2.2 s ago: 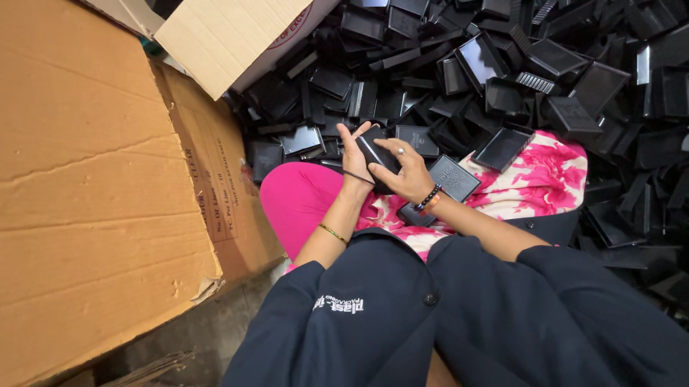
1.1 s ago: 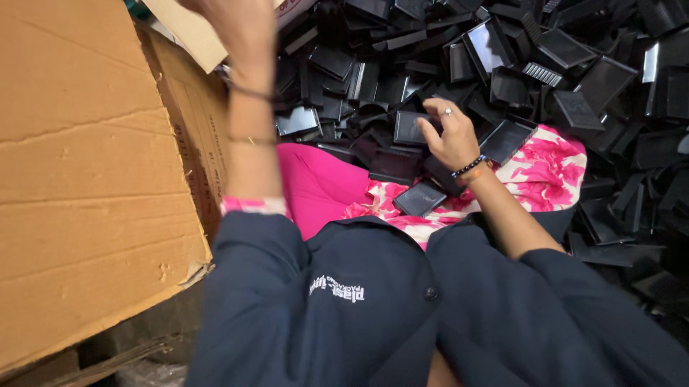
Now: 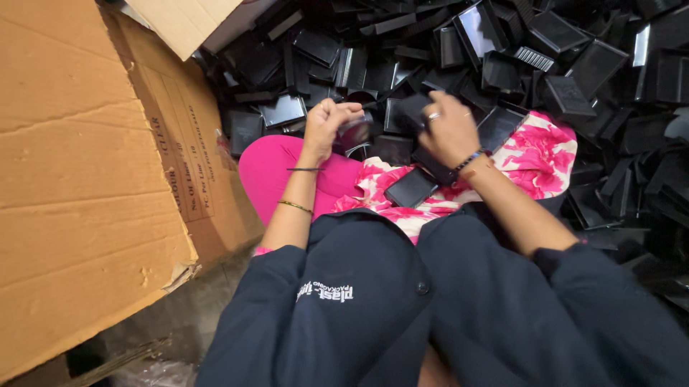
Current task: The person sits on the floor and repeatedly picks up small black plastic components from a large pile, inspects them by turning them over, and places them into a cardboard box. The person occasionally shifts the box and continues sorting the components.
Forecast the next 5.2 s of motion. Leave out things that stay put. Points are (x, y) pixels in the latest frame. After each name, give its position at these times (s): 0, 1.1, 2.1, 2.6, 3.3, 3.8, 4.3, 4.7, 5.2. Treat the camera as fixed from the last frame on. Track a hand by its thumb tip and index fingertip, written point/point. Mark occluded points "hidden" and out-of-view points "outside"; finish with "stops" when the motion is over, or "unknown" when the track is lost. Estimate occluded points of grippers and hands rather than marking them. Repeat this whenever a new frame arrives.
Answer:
black plastic tray: (353, 131) (364, 117) (406, 93) hidden hidden hidden hidden hidden hidden
black plastic lid: (411, 114) (420, 95) (396, 106) hidden hidden hidden hidden hidden hidden
glossy black plastic tray: (479, 32) (479, 32) (479, 32) (522, 11) (551, 78) (532, 49) (410, 95) (416, 95) (361, 10)
black plastic lid: hidden hidden hidden hidden hidden (458, 18) (394, 94) (405, 92) (354, 7)
left hand: (347, 107)/(339, 115) (355, 98)/(363, 72) (408, 89)/(395, 85) outside outside (441, 16)/outside (368, 58)/(399, 60) (376, 59)/(406, 59) (372, 8)/outside
right hand: (423, 140)/(432, 112) (433, 116)/(446, 90) (424, 121)/(418, 111) (497, 33)/(524, 6) (548, 84)/(565, 73) (521, 65)/(536, 43) (414, 107)/(424, 75) (415, 108)/(420, 79) (441, 106)/(449, 71)

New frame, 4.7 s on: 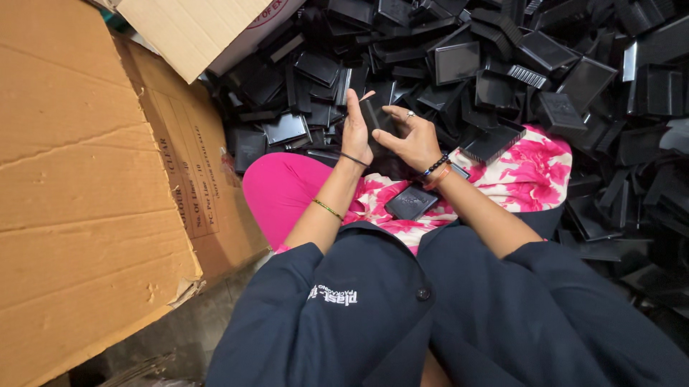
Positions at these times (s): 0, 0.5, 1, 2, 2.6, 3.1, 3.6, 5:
glossy black plastic tray: (380, 123) (319, 62) hidden hidden hidden hidden hidden hidden
black plastic lid: (370, 120) (313, 61) hidden hidden hidden hidden hidden hidden
black plastic case half: (456, 61) (456, 61) (451, 59) (370, 122) (372, 112) (374, 110) hidden hidden
glossy black plastic tray: hidden hidden hidden (452, 55) (452, 55) (452, 55) (444, 57) (495, 101)
left hand: (345, 93)/(373, 90) (328, 62)/(308, 31) outside (341, 98)/(360, 87) (350, 100)/(367, 86) (373, 102)/(367, 82) outside (378, 72)/(376, 62)
right hand: (376, 135)/(381, 110) (399, 133)/(406, 103) (450, 78)/(437, 35) (367, 129)/(376, 104) (374, 129)/(380, 102) (378, 130)/(377, 119) (443, 64)/(444, 52) (483, 135)/(507, 102)

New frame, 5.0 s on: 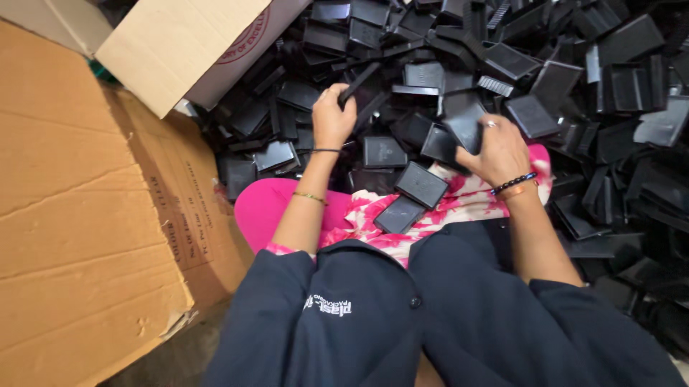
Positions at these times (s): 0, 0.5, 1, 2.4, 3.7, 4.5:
white cardboard box with red logo: (196, 43) (196, 43) (196, 43) (183, 56) (158, 29) (158, 29)
glossy black plastic tray: (464, 120) (368, 137) (353, 141) hidden hidden hidden
black plastic case half: (358, 84) (354, 159) (345, 141) hidden hidden hidden
black plastic tray: hidden (446, 150) (446, 150) (446, 150) hidden (422, 153)
black plastic lid: hidden hidden hidden (478, 141) (464, 149) (437, 135)
embossed black plastic lid: hidden hidden hidden hidden (382, 130) (378, 107)
left hand: (353, 99)/(351, 90) (338, 131)/(360, 124) (309, 124)/(339, 107) (268, 21)/outside (374, 139)/(370, 126) (430, 154)/(417, 149)
right hand: (457, 152)/(476, 120) (371, 163)/(375, 134) (364, 154)/(369, 129) (467, 146)/(476, 126) (443, 168)/(481, 143) (425, 147)/(448, 116)

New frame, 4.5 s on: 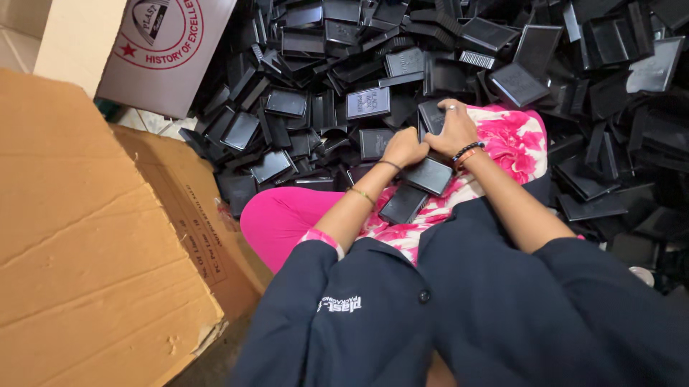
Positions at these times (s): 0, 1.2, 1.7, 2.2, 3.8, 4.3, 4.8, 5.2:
white cardboard box with red logo: (135, 45) (135, 45) (135, 45) hidden hidden (220, 47) stops
black plastic tray: (422, 138) (364, 133) (347, 115) hidden hidden hidden hidden hidden
black plastic lid: (434, 117) (370, 131) (355, 120) hidden hidden hidden hidden hidden
black plastic tray: hidden hidden hidden hidden hidden hidden (318, 94) (327, 121)
left hand: (429, 139)/(416, 136) (341, 120)/(354, 105) (355, 112)/(343, 83) unknown
right hand: (424, 131)/(441, 97) (370, 160)/(368, 129) (374, 142)/(373, 121) (447, 133)/(448, 125) (391, 94)/(392, 86) (329, 83)/(293, 52) (329, 94)/(328, 68) (342, 83)/(356, 67)

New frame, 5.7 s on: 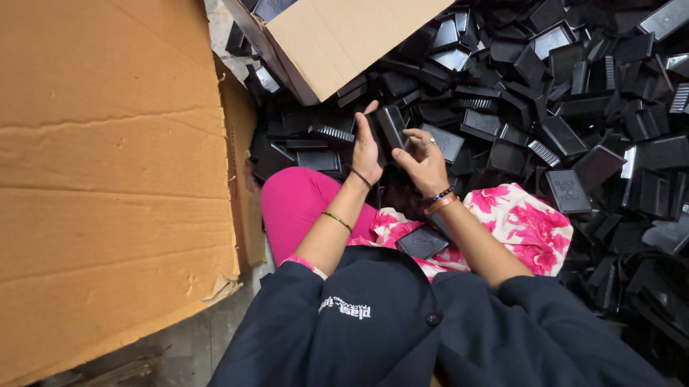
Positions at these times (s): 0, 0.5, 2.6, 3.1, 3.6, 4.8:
white cardboard box with red logo: (328, 34) (328, 34) hidden hidden outside outside
right hand: (395, 151)/(404, 130) (388, 159)/(397, 136) (327, 39)/outside unknown

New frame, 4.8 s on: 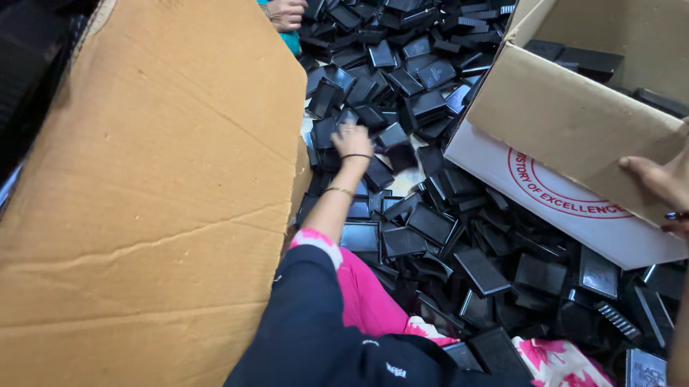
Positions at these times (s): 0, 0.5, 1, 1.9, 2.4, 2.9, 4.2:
white cardboard box with red logo: (592, 124) (587, 134) (580, 132) (404, 100) (421, 178) stops
left hand: (366, 127)/(354, 109) (374, 126)/(327, 119) (368, 157)/(330, 147) (382, 210)/(363, 193) (329, 233)/(305, 231) (356, 223)/(343, 220) (432, 266)/(416, 222)
right hand: (608, 146)/(631, 138) (614, 158)/(658, 140) (609, 153)/(641, 144) (429, 125)/(437, 91) (386, 226)/(387, 212) (364, 263)/(353, 210) (469, 316)/(504, 299)

